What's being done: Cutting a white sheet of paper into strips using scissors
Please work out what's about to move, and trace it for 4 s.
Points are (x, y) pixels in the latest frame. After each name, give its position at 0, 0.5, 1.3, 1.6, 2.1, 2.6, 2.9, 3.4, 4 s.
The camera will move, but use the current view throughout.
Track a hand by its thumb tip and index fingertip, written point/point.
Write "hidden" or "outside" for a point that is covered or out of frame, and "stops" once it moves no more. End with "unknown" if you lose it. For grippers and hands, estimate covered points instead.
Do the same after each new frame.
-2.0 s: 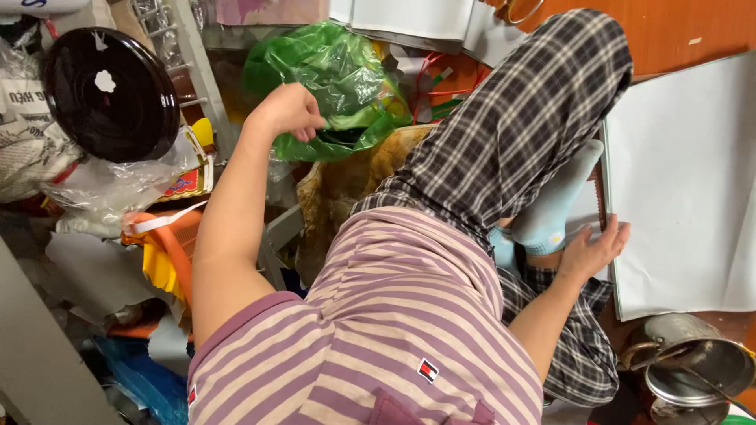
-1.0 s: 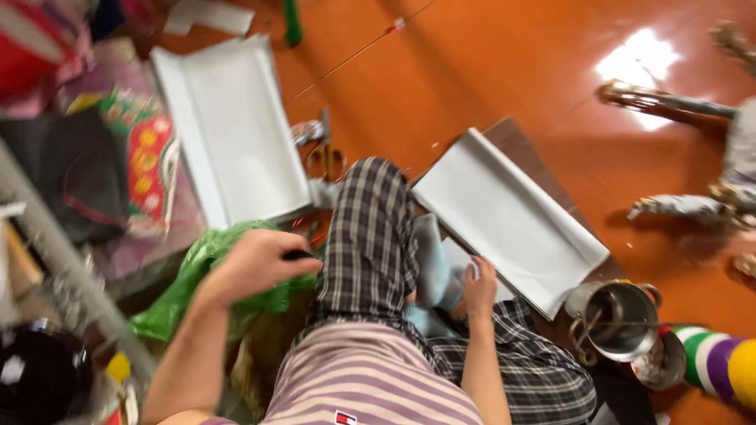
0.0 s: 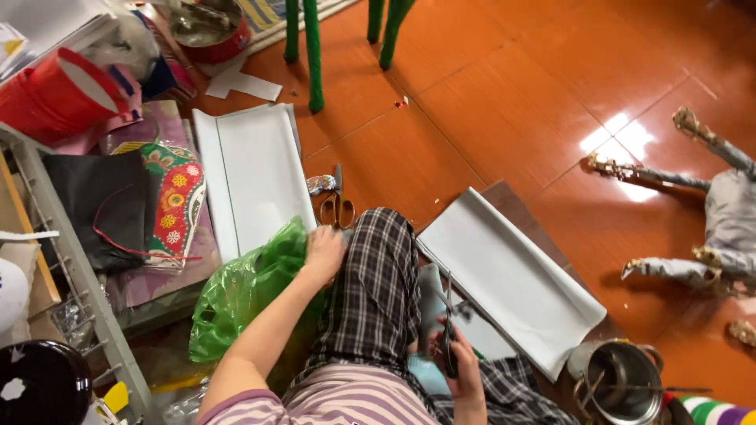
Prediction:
black-handled pinking scissors: (449, 331) (458, 338) (460, 334) (447, 324) (434, 314) (438, 310) (437, 301) (445, 304) (540, 247)
green plastic bag: (246, 289) (213, 328) (203, 344) stops
left hand: (342, 245)/(337, 243) (279, 338)/(285, 322) (466, 328)/(472, 329) (454, 319)/(465, 318) (445, 308)/(422, 315) (448, 279)/(446, 292) (444, 268)/(452, 276) (449, 283)/(455, 289) (423, 202)/(421, 203)
right hand: (447, 340)/(440, 318) (445, 343)/(444, 346) (448, 350)/(444, 344) (436, 336)/(441, 333) (423, 326)/(422, 315) (432, 329)/(440, 315) (446, 322)/(437, 316) (435, 328)/(443, 309) (521, 256)/(536, 253)

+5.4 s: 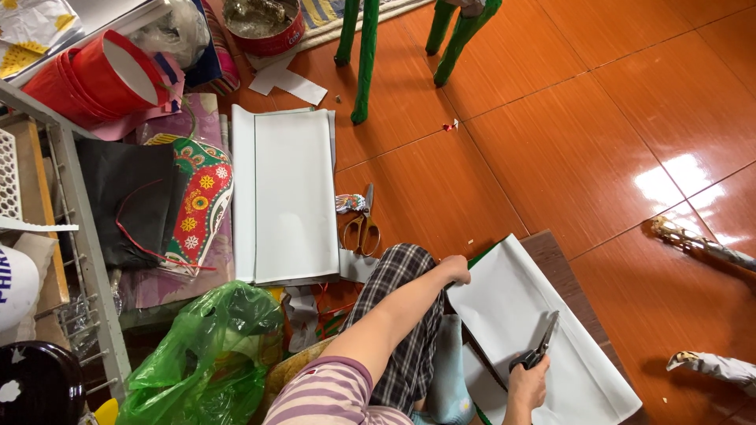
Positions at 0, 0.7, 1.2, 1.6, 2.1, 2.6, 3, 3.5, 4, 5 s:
black-handled pinking scissors: (537, 348) (540, 349) (532, 352) (535, 349) (532, 364) (462, 365) (470, 330) (470, 322) (477, 308) (492, 291)
folded white paper sheet: (541, 333) (544, 336) (547, 347) (544, 341) (554, 331) (549, 324) stops
left hand: (468, 281)/(462, 274) (475, 280)/(456, 257) (482, 292)/(484, 290) (482, 294)/(488, 262) (465, 292)/(470, 257) (466, 282)/(471, 252) (463, 285)/(466, 253) (465, 289)/(468, 255) (471, 289)/(476, 257) (487, 282)/(493, 251)
right hand: (525, 359)/(543, 356) (524, 358)/(546, 358) (518, 359)/(543, 358) (520, 372)/(541, 358) (513, 387)/(537, 376) (470, 364)/(456, 353) (472, 327)/(456, 326) (456, 318)/(451, 325) (468, 298)/(459, 307) (483, 280)/(476, 290)

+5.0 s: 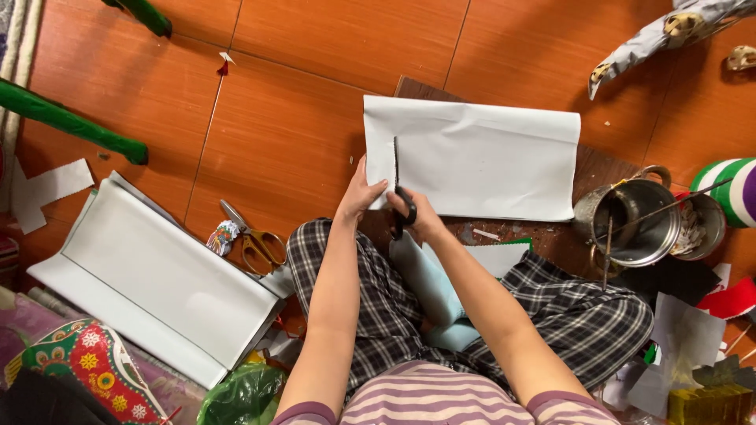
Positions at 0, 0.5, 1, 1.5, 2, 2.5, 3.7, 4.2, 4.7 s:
black-handled pinking scissors: (399, 191) (398, 171) (397, 140) (399, 148) (471, 212) (475, 209) (438, 274) (424, 252) (418, 243)
folded white paper sheet: (471, 159) (475, 155) (474, 151) (481, 160) (481, 160) (483, 161) (486, 165) (481, 168) (484, 172)
white paper strip: hidden hidden (381, 142) (372, 137) (294, 147) stops
left hand: (392, 183)/(375, 149) (393, 184)/(382, 146) (392, 175)/(379, 138) (385, 170)/(372, 142) (298, 179)/(269, 156) (388, 196)/(378, 187) (409, 205)/(384, 175) (398, 202)/(376, 176) (406, 210)/(384, 180)
right hand: (383, 193)/(388, 202) (379, 166)/(391, 183) (379, 140)/(391, 155) (380, 151)/(394, 161) (454, 231)/(477, 213) (460, 229)/(481, 212) (441, 272)/(442, 259) (420, 252)/(422, 233) (401, 254)/(416, 227)

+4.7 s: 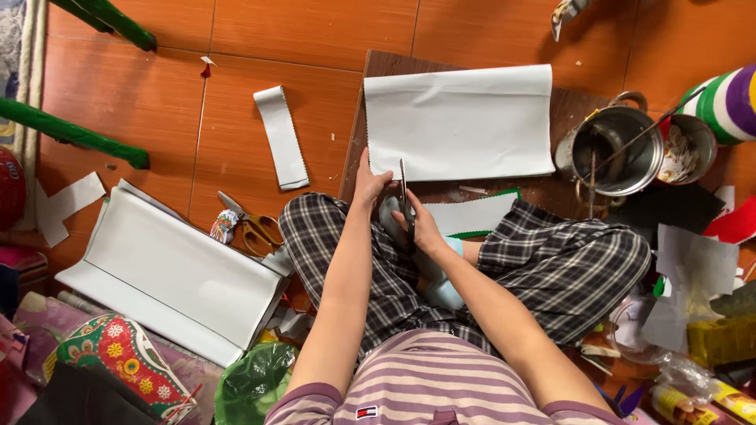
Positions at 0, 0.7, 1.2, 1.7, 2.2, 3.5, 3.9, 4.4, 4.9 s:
left hand: (391, 172)/(367, 149) (374, 173)/(364, 168) (379, 203)/(377, 195) (380, 198)/(380, 198) (385, 204)/(376, 192) (374, 181)/(379, 191) (383, 190)/(383, 192) (376, 178)/(377, 190) (373, 178)/(369, 191)

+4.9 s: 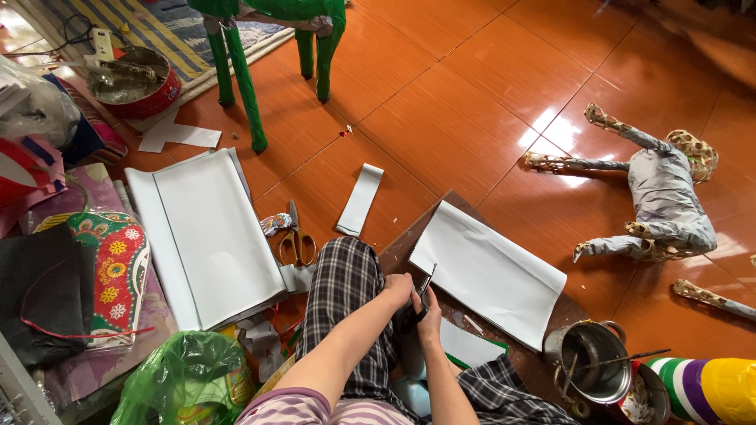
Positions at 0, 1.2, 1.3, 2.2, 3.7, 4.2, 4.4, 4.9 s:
left hand: (410, 268)/(397, 277) (411, 271)/(404, 280) (407, 279)/(405, 280) (407, 279)/(406, 283) (397, 253)/(396, 252) (398, 237)/(401, 237) (398, 237)/(401, 237) (304, 62)/(311, 20)

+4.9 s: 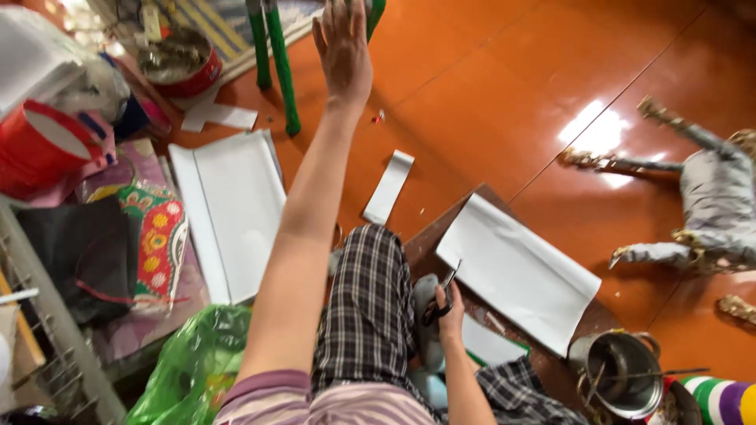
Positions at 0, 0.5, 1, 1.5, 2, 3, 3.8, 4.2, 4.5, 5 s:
left hand: (345, 39)/outside (423, 232)/(425, 204) (426, 238)/(429, 229) (426, 240)/(429, 236) stops

